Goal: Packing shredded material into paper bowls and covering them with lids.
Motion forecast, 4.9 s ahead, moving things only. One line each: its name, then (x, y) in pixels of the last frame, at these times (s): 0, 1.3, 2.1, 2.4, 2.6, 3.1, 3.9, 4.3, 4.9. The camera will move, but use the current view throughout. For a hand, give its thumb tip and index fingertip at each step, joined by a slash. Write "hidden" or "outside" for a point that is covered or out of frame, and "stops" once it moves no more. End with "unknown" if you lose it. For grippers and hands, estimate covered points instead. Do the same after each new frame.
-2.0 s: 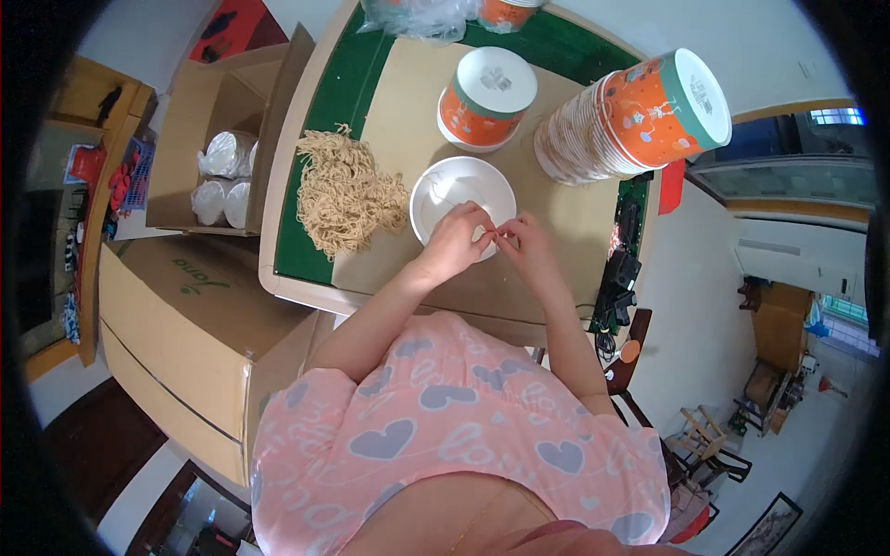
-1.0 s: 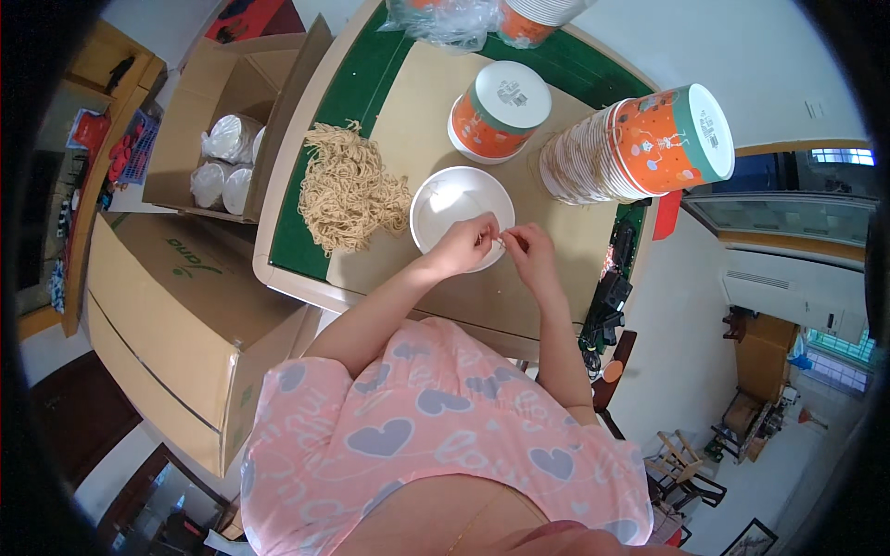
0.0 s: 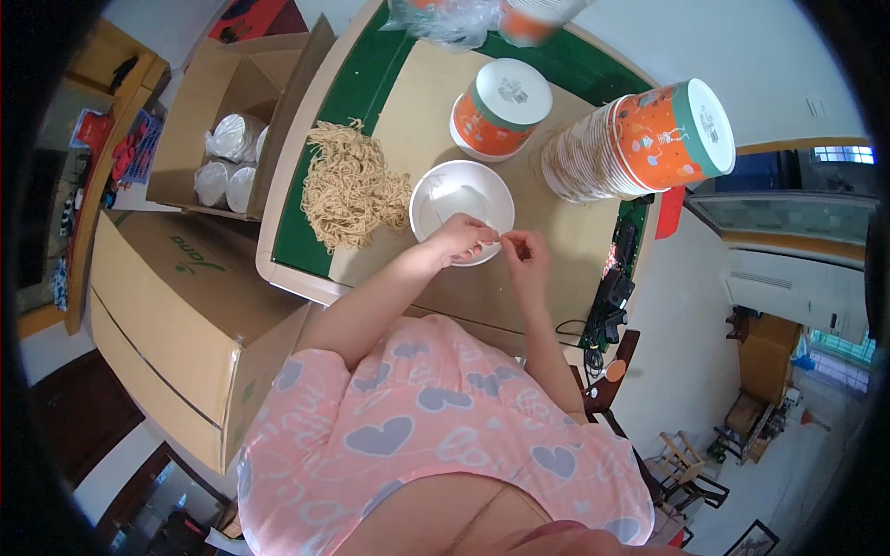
right hand: (502, 242)/(506, 240) (518, 237)/(515, 224) (512, 235)/(513, 237) (507, 242)/(508, 238) (505, 247)/(503, 236) stops

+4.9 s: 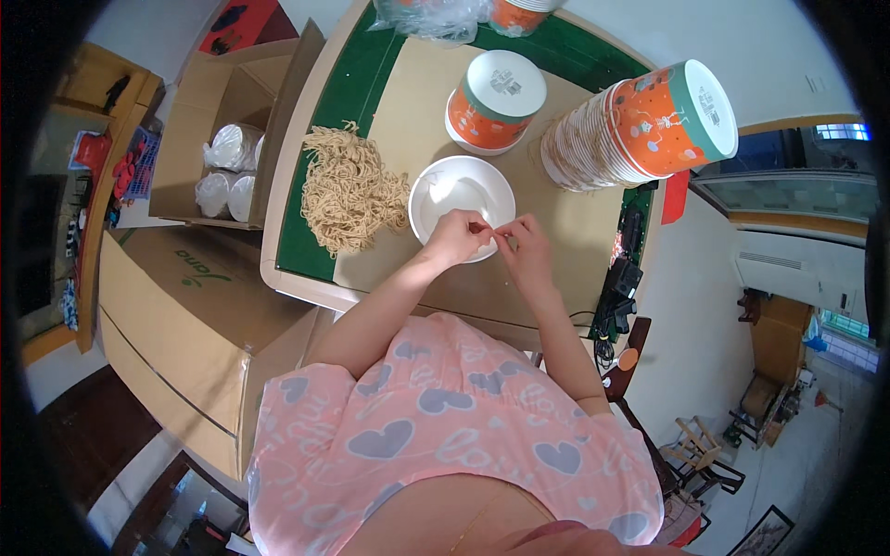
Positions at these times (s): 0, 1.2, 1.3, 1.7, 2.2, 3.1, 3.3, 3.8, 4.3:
orange paper bowl with white inside: (462, 203) (466, 204) (466, 204) (466, 206) (467, 207) (482, 268) (488, 263) (509, 184) (703, 105)
short beige twine handle: (492, 231) (487, 228) (489, 228) (492, 229) (490, 234) (503, 212) (435, 245) hidden hidden
left hand: (488, 235)/(487, 232) (481, 227)/(480, 230) (481, 227)/(479, 230) (488, 233)/(488, 229) (480, 237)/(481, 234) (483, 217)/(483, 211) (431, 214)/(432, 211) (451, 184)/(457, 161) (668, 130)/(684, 75)
right hand: (498, 238)/(502, 233) (495, 237)/(498, 232) (495, 237)/(498, 233) (498, 237)/(501, 233) (499, 241)/(501, 236) (519, 219)/(520, 216) (515, 211)/(514, 214) (586, 190)/(572, 181) (740, 146)/(740, 133)

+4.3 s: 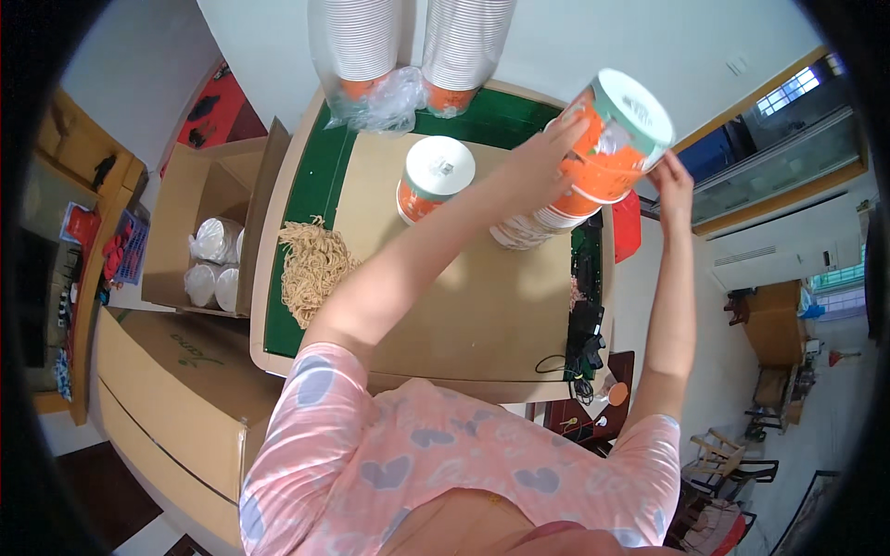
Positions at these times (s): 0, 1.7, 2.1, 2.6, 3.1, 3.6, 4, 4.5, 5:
orange paper bowl with white inside: (615, 136) (594, 154) stops
orange paper bowl with white inside: (437, 177) (451, 137) (436, 206) (450, 330) (432, 313) stops
short beige twine handle: hidden hidden hidden hidden hidden hidden (311, 300) (350, 280) (359, 284)
left hand: (576, 171)/(580, 118) (416, 152)/(400, 126) (406, 248)/(381, 203) (391, 311)/(385, 297) (351, 300)/(349, 299) (351, 312)/(346, 308) (307, 289)/(308, 290) (339, 288)/(337, 263) (356, 290)/(341, 261)
right hand: (661, 160)/(660, 148) (495, 190)/(503, 149) (475, 271)/(467, 226) (481, 303)/(476, 283) (484, 290)/(492, 270) (502, 295)/(503, 278) (496, 289)/(494, 277) (364, 287)/(361, 278) (370, 285)/(367, 279)

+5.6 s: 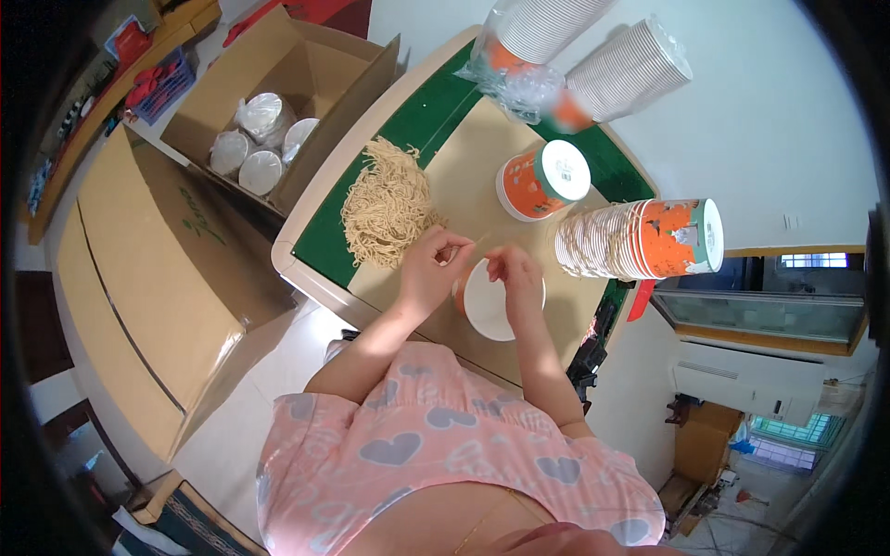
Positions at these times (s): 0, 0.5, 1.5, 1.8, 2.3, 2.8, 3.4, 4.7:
orange paper bowl with white inside: (495, 297) (495, 297) (495, 297) (473, 280) stops
short beige twine handle: (481, 240) (477, 240) (521, 278) (521, 282) (506, 315) (503, 321) stops
left hand: (472, 253)/(469, 247) (420, 239)/(423, 228) (487, 256)/(487, 255) (504, 260)/(516, 251) (491, 324)/(509, 314) (497, 320)/(500, 316) (506, 317)/(502, 332) (496, 323)/(495, 324)
right hand: (501, 248)/(488, 263) (557, 235)/(550, 237) (538, 290)/(534, 285) (529, 297)/(525, 291) (505, 323)/(499, 326) (507, 326)/(507, 325) stops

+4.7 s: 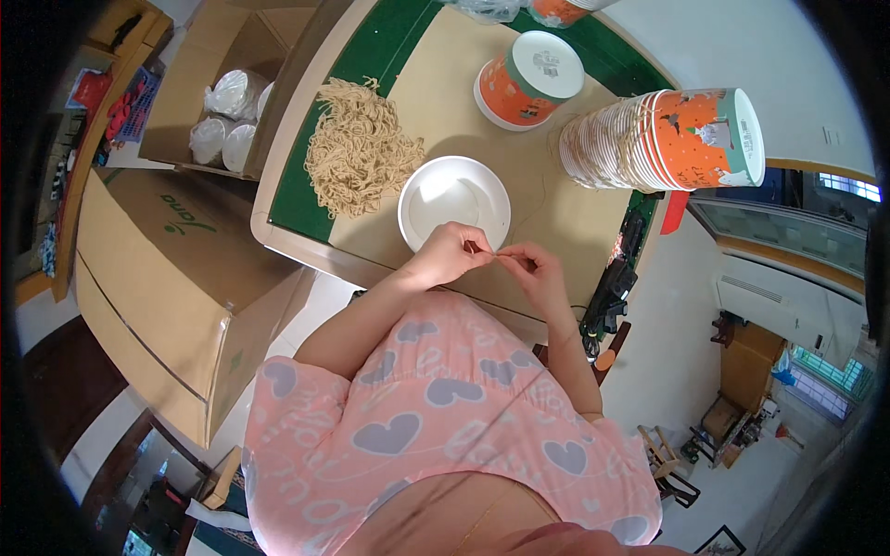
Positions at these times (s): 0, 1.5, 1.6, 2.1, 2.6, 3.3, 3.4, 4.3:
short beige twine handle: (495, 254) (506, 226) (507, 227) (491, 227) (492, 230) (505, 228) stops
left hand: (489, 258)/(488, 258) (498, 229)/(498, 223) (500, 231)/(499, 226) (476, 227)/(473, 224) (490, 230)/(487, 215) (498, 240)/(501, 221) (499, 240)/(502, 222) (504, 233)/(502, 231)
right hand: (502, 261)/(503, 254) (511, 228)/(509, 225) (512, 229)/(510, 226) (521, 248)/(521, 226) (496, 236)/(500, 208) (506, 235)/(511, 218) (507, 234)/(513, 217) (520, 233)/(522, 236)

